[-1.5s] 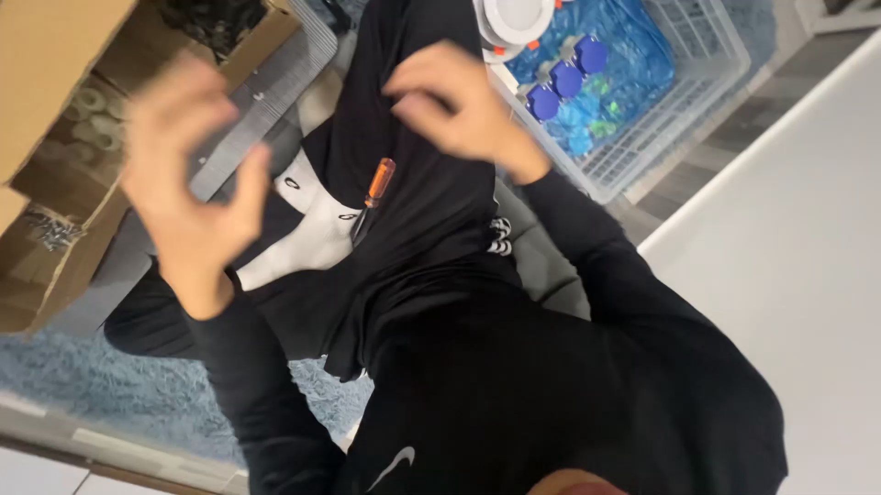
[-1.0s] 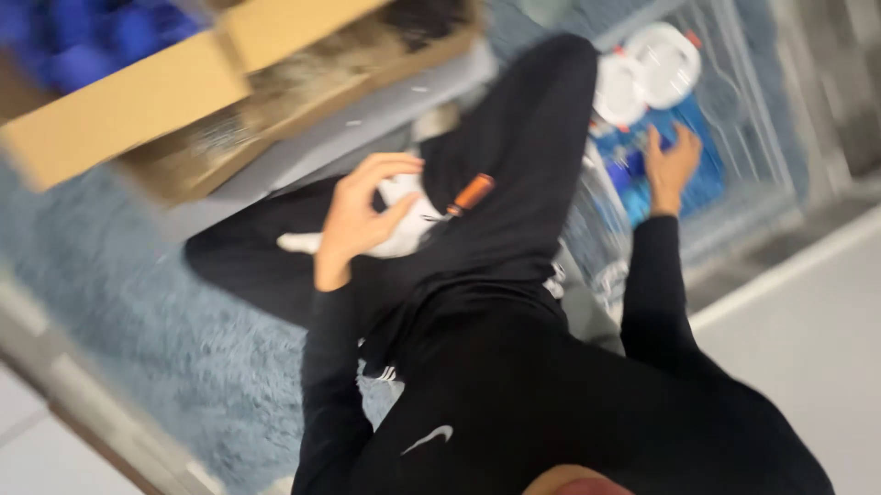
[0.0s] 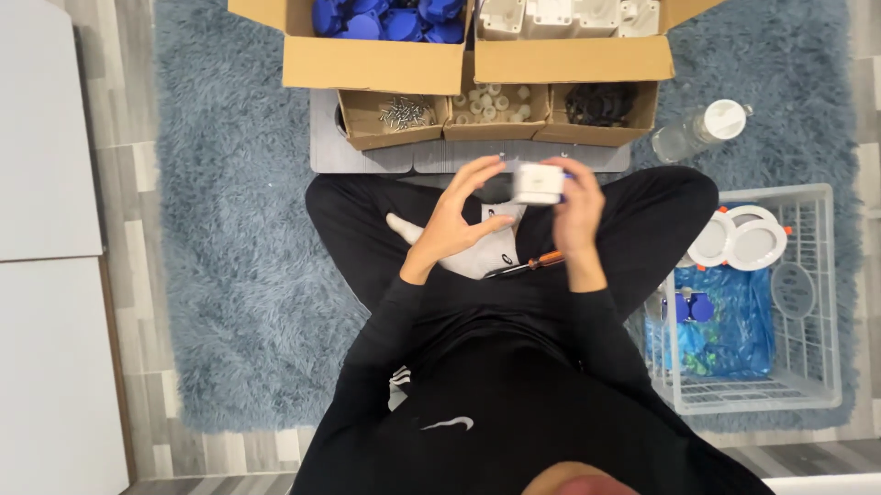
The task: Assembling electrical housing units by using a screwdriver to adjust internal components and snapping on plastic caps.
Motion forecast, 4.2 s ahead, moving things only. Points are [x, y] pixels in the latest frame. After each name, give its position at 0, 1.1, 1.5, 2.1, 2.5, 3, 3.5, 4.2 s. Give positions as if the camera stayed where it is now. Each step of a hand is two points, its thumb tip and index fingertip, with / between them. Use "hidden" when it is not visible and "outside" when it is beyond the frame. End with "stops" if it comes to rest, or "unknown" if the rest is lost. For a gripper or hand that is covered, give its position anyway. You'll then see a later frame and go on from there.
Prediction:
white electrical housing with blue cap: [541, 183] [472, 142] [477, 142] [476, 144] [470, 141] [461, 147] [469, 153] [457, 161]
left hand: [512, 219]/[505, 164] [467, 160]/[471, 145] [484, 159]/[475, 134] [475, 149]/[452, 148] [462, 154]/[461, 141] [455, 159]/[460, 145] [485, 147]/[489, 137] [515, 352]/[527, 347]
right hand: [560, 180]/[551, 159] [472, 179]/[482, 143] [477, 180]/[484, 147] [461, 182]/[479, 150] [460, 177]/[477, 141] [455, 181]/[472, 144] [458, 183]/[475, 153] [456, 187]/[473, 152]

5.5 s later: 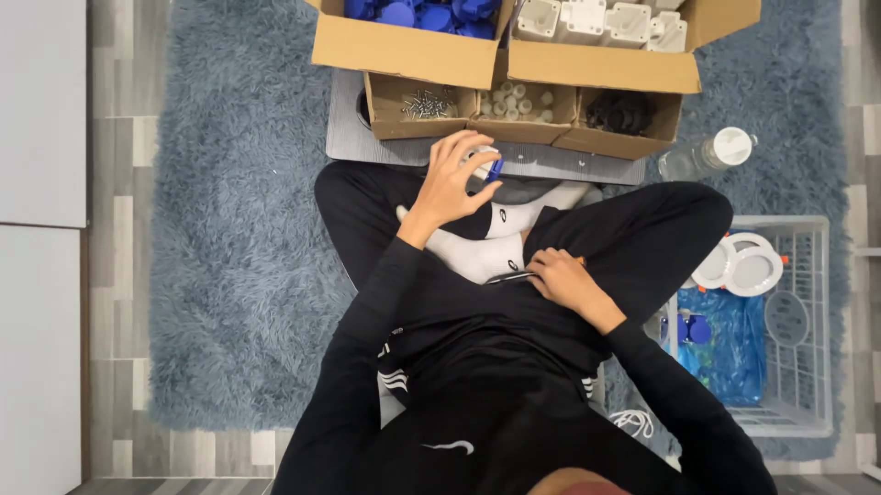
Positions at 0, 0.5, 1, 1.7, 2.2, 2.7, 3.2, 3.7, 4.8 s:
orange-handled screwdriver: [530, 274] [559, 274] [592, 217] [577, 199] stops
right hand: [529, 280]/[530, 273] [565, 277]/[564, 269] [625, 229]/[624, 212] [617, 202]/[609, 195] [617, 199]/[608, 192] [620, 196]/[604, 195] [598, 211]/[605, 196] [604, 199]/[606, 188] [611, 188]/[608, 180]

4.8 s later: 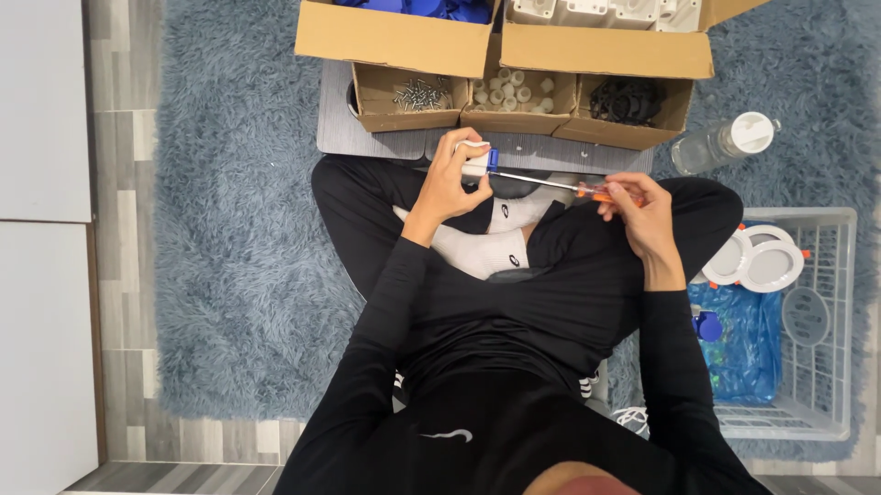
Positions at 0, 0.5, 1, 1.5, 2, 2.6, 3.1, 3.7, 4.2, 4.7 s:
left hand: [487, 178]/[486, 151] [488, 177]/[486, 151] [488, 176]/[488, 151] [489, 177]/[488, 150] [488, 176]/[488, 149] [489, 174]/[488, 149] [491, 171]/[497, 156] [492, 170]/[497, 168] stops

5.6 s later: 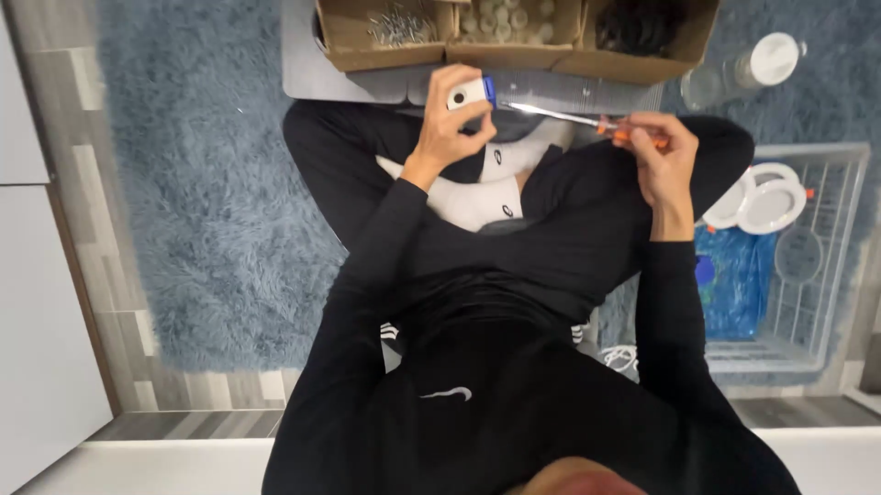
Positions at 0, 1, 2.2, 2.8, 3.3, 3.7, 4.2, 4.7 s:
left hand: [486, 112]/[487, 108] [486, 111]/[485, 93] [491, 108]/[487, 90] [491, 107]/[485, 88] [493, 111]/[491, 94] stops

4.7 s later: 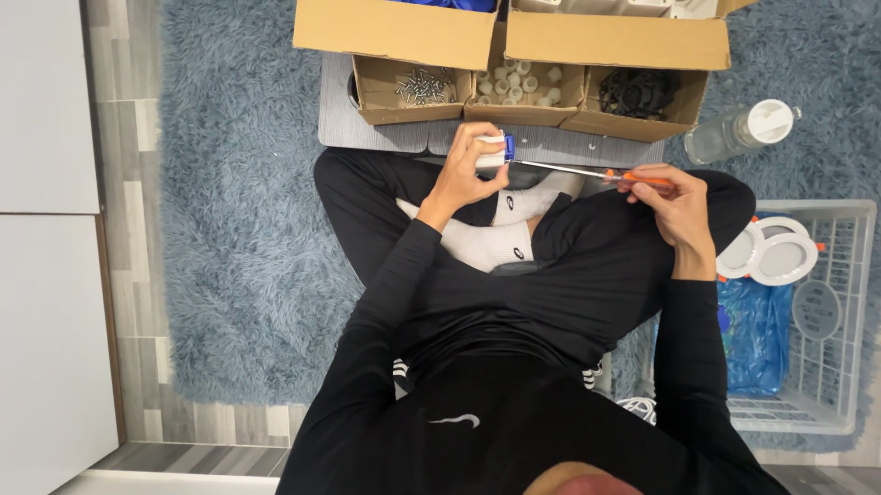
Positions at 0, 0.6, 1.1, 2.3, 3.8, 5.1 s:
orange-handled screwdriver: [602, 175] [611, 173] [569, 223] [543, 232] [555, 207] [597, 173]
left hand: [508, 163]/[504, 147] [515, 152]/[520, 148] [486, 202]/[469, 203] [489, 240]/[486, 238] [484, 201]/[484, 192] [497, 172]/[508, 149]
right hand: [632, 184]/[634, 171] [642, 185]/[647, 171] [599, 226]/[597, 213] [569, 233]/[564, 221] [597, 203]/[587, 195] [652, 173]/[642, 168]

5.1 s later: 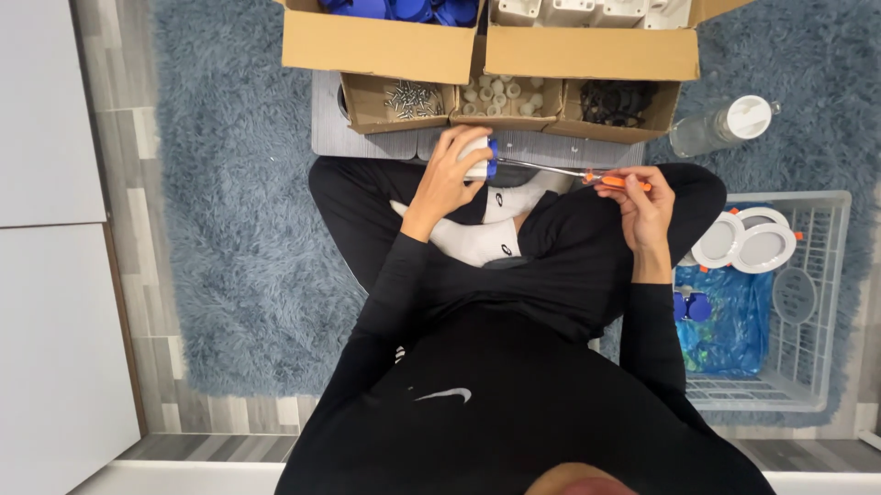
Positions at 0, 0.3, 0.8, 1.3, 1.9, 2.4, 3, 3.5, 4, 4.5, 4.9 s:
left hand: [484, 177]/[492, 156] [493, 180]/[493, 162] [492, 168]/[492, 160] [491, 167]/[493, 156] [490, 165]/[494, 151] [490, 162]/[497, 151] stops
right hand: [632, 175]/[624, 169] [628, 177]/[620, 171] [626, 177]/[617, 171] [622, 174]/[611, 169] [599, 192]/[604, 175] [608, 183]/[609, 170] [606, 183]/[610, 171] [609, 179]/[612, 168] [610, 178]/[606, 170] [614, 175]/[606, 171] [616, 174]/[599, 177]

